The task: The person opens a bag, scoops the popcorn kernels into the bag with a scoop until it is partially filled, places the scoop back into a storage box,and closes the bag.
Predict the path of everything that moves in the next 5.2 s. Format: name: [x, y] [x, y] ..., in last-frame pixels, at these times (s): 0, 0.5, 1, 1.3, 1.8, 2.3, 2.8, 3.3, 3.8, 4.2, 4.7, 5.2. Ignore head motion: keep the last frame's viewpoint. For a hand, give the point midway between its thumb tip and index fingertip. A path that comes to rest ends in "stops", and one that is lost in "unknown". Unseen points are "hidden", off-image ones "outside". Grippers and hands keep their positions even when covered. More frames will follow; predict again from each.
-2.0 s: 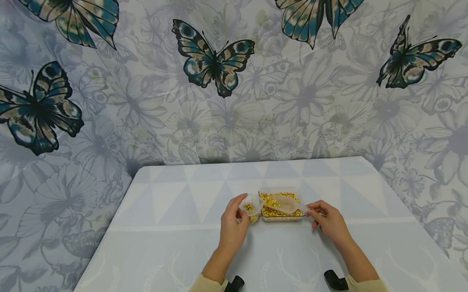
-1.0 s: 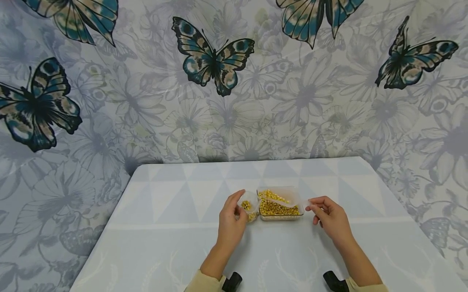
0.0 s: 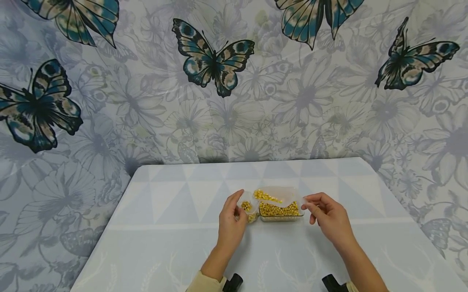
translucent plastic scoop: [279, 196] [273, 201] [272, 202] [271, 201] [270, 201] [270, 201] [275, 196] [282, 192] [293, 197] [299, 198] [295, 199] [291, 200]
right hand: [305, 204] [299, 207] [297, 206] [295, 205] [293, 202] [293, 202] [301, 198] [312, 197] [317, 201] [318, 200] [312, 201] [310, 202]

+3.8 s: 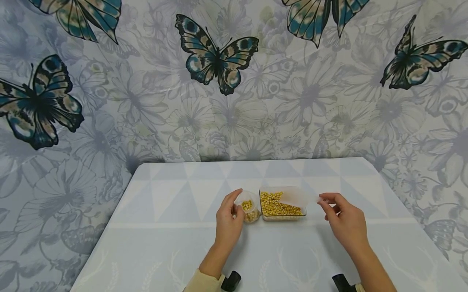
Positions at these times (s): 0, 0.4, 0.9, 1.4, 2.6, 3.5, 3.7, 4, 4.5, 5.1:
translucent plastic scoop: [296, 197] [302, 198] [299, 199] [294, 200] [287, 201] [287, 203] [287, 203] [288, 202] [287, 197] [279, 195]
right hand: [321, 202] [322, 200] [315, 201] [313, 202] [304, 205] [309, 209] [309, 209] [310, 208] [311, 204] [305, 201]

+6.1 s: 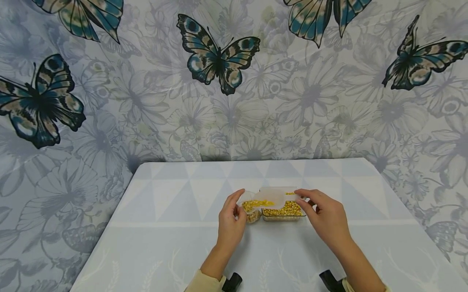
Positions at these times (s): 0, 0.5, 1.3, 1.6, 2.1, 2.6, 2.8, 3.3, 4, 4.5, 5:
translucent plastic scoop: [273, 198] [273, 199] [279, 195] [286, 191] [288, 202] stops
small clear zip bag of popcorn kernels: [250, 209] [250, 209] [250, 209] [250, 208] [250, 208] [250, 208] [250, 208] [250, 209] [251, 210] [250, 214] [259, 221]
left hand: [243, 199] [244, 200] [243, 200] [243, 199] [244, 200] [244, 201] [243, 200] [243, 201] [242, 206] [241, 206] [248, 213]
right hand: [297, 199] [295, 196] [308, 194] [317, 193] [313, 204] [313, 206] [315, 204] [274, 203] [260, 203] [264, 206] [272, 210]

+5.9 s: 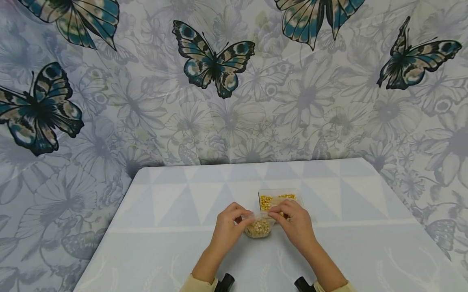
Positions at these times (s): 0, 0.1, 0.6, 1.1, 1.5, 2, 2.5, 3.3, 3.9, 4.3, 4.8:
small clear zip bag of popcorn kernels: [258, 225] [258, 225] [263, 232] stops
left hand: [254, 219] [254, 219] [257, 222] [257, 222] [261, 221] stops

